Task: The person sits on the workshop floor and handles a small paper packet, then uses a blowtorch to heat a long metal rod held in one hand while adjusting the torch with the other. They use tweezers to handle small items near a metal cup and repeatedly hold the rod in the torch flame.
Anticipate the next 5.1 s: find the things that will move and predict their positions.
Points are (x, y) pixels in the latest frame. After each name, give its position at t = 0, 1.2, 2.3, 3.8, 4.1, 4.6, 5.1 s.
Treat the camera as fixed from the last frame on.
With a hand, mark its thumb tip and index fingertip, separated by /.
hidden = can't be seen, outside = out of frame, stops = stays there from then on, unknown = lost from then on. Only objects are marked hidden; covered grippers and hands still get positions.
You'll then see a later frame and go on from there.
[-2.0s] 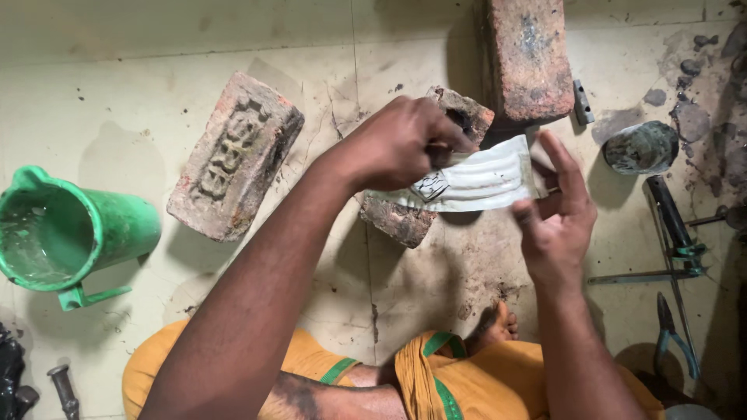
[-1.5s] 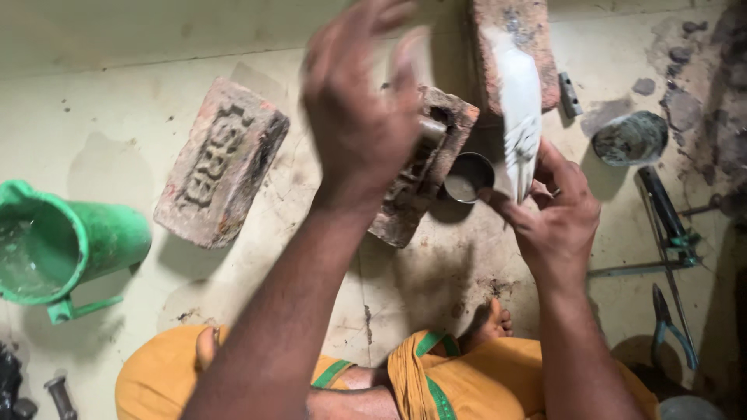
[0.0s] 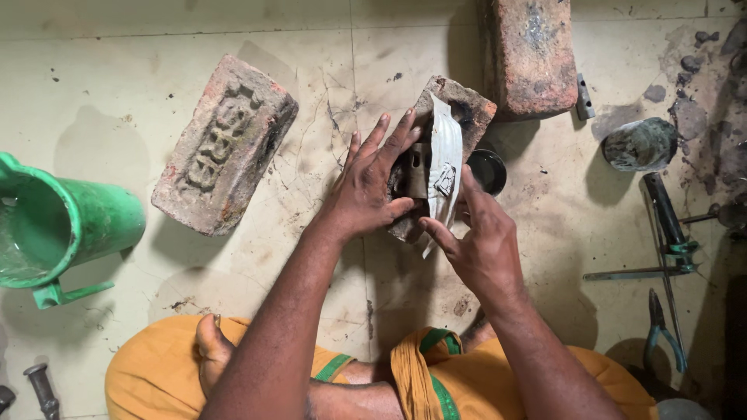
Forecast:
white ribbed strip with a diamond motif: (444, 169) (411, 166) (426, 176) stops
left hand: (415, 207)/(410, 111) (417, 220)/(380, 130) (391, 239)/(349, 155) outside outside outside (500, 302)/(499, 284)
right hand: (426, 224)/(466, 163) (419, 213)/(430, 181) (457, 219)/(485, 188) unknown

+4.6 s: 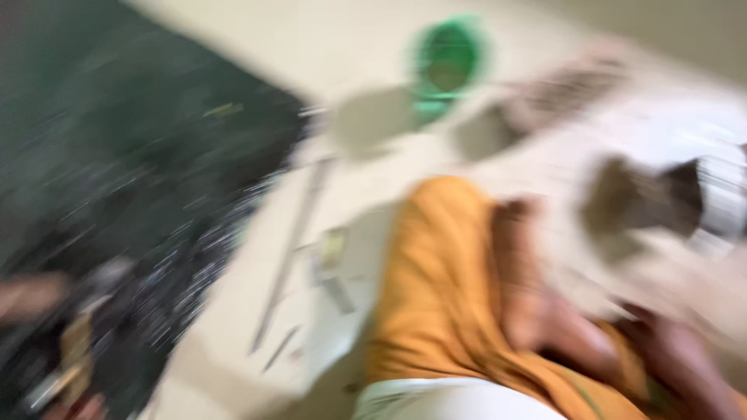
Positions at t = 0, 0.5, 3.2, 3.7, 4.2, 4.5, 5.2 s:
brass blowtorch with brown handle and hose: (70, 379) hidden hidden hidden (629, 238) (572, 216) (579, 211)
left hand: (153, 351)/(123, 343) (694, 344)/(685, 336) (655, 289)/(656, 318) (658, 289)/(671, 323) (511, 238)/(485, 200) (465, 229)/(447, 200) (434, 196)/(446, 179)
right hand: (606, 313)/(615, 292) outside unknown

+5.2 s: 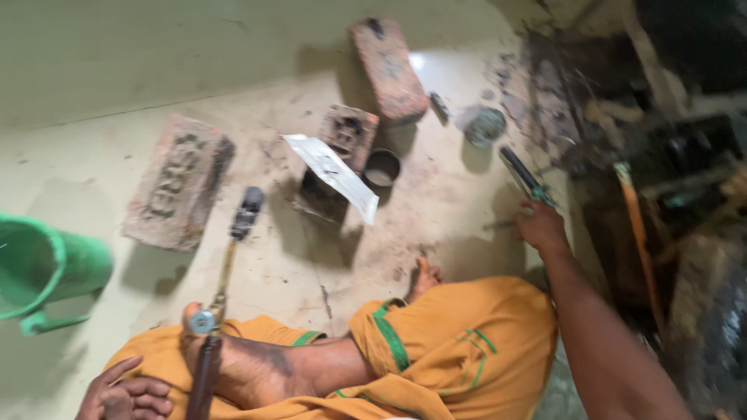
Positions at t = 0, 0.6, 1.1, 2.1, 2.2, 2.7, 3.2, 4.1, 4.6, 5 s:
long steel tweezers: (510, 223) (503, 233) (505, 224) (449, 199) (443, 207) (415, 243) (419, 258) (412, 241) (419, 254) (423, 253)
small dark metal cup: (381, 168) (381, 168) (381, 168) (381, 168) (381, 168) (402, 226) (395, 243) (388, 240) (390, 243) (393, 244)
left hand: (138, 371)/(151, 332) (127, 365)/(128, 364) (129, 364)/(128, 359) (284, 352)/(276, 340) (363, 315)/(354, 295) (415, 249)/(384, 196) (408, 258)/(385, 210) (398, 257)/(378, 203) (398, 258)/(383, 205) (397, 262)/(387, 209)
right hand: (505, 208)/(512, 198) (504, 212)/(525, 206) (499, 226)/(490, 229) (457, 222)/(453, 204) (458, 228)/(457, 216) (437, 250)/(428, 242) (436, 270)/(424, 256) (428, 267)/(414, 247) (436, 272)/(424, 258) (438, 271)/(426, 258)

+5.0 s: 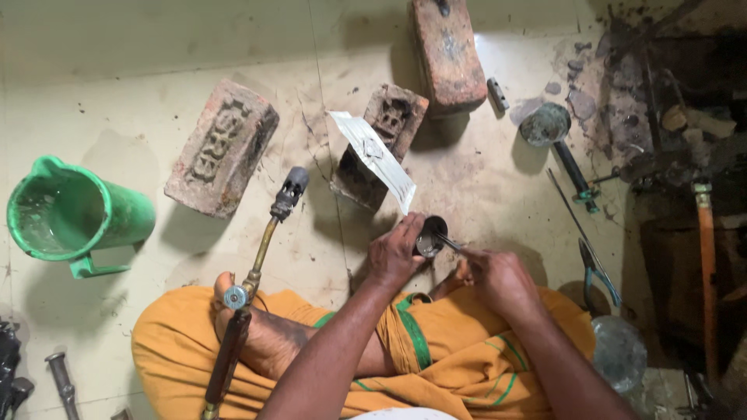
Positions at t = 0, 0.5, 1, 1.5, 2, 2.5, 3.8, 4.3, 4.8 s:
long steel tweezers: (459, 249) (460, 254) (459, 256) (445, 262) (465, 253) (466, 264) (450, 263) (467, 256) (455, 257)
left hand: (432, 255)/(429, 200) (431, 255)/(430, 202) (429, 256)/(431, 205) (429, 256)/(430, 204) (428, 259)/(430, 205) (428, 258)/(432, 207) (426, 259)/(433, 210) (423, 259)/(431, 208) (425, 253)/(414, 206)
right hand: (472, 269)/(461, 254) (470, 275)/(458, 249) (473, 270)/(463, 257) (476, 274)/(463, 254) (476, 276)/(465, 259) (478, 271)/(469, 255) (479, 272)/(469, 261) (478, 271)/(475, 256) (480, 271)/(477, 259)

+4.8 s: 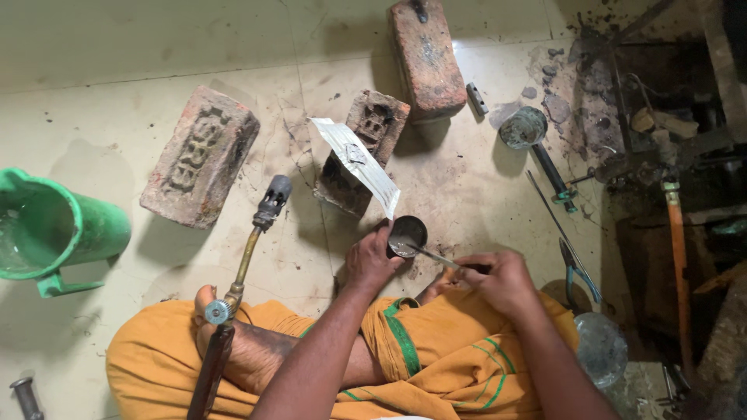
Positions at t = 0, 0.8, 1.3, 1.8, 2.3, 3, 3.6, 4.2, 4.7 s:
long steel tweezers: (439, 259) (388, 179) (382, 181) (382, 181) (381, 179) (383, 184) (384, 186) (388, 185) (394, 183)
left hand: (409, 256)/(397, 210) (344, 334)/(334, 298) (343, 328)/(333, 296) stops
right hand: (464, 273)/(461, 261) (418, 202)/(414, 191) (411, 202)/(405, 192) (409, 201)/(402, 191) (405, 202)/(397, 190) (410, 214)/(404, 201) (411, 210)/(405, 200) (415, 203)/(407, 192) (420, 197)/(413, 185)

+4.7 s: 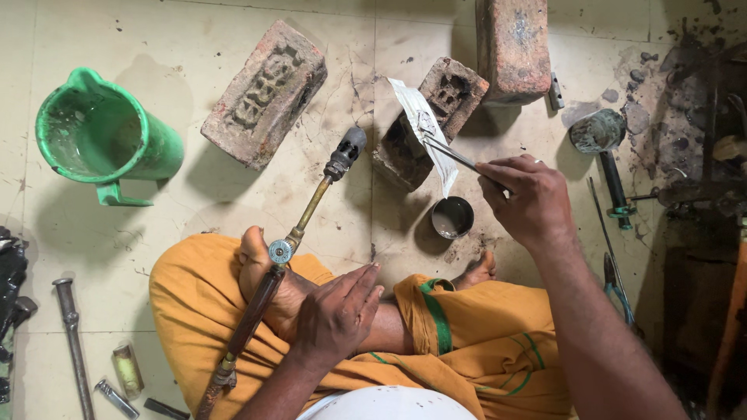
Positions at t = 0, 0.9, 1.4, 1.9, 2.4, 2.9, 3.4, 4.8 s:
brass blowtorch with brown handle and hose: (284, 251) (284, 251) (246, 241) (244, 237) (270, 243) (273, 251) (272, 250) hidden
long steel tweezers: (460, 160) (548, 226) (524, 211) (561, 213) (466, 233) (463, 231) (512, 208) (516, 223)
left hand: (378, 292)/(374, 266) (328, 327)/(315, 300) (253, 279)/(200, 240) (249, 290)/(197, 240) (274, 319)/(222, 267) (272, 316)/(226, 264) (268, 316)/(217, 265) (468, 274)/(479, 232)
right hand: (483, 179)/(479, 166) (563, 243)/(566, 232) (536, 238)/(531, 227) (565, 230)/(568, 211) (493, 250)/(485, 245) (492, 241)/(479, 239) (532, 222)/(534, 211) outside

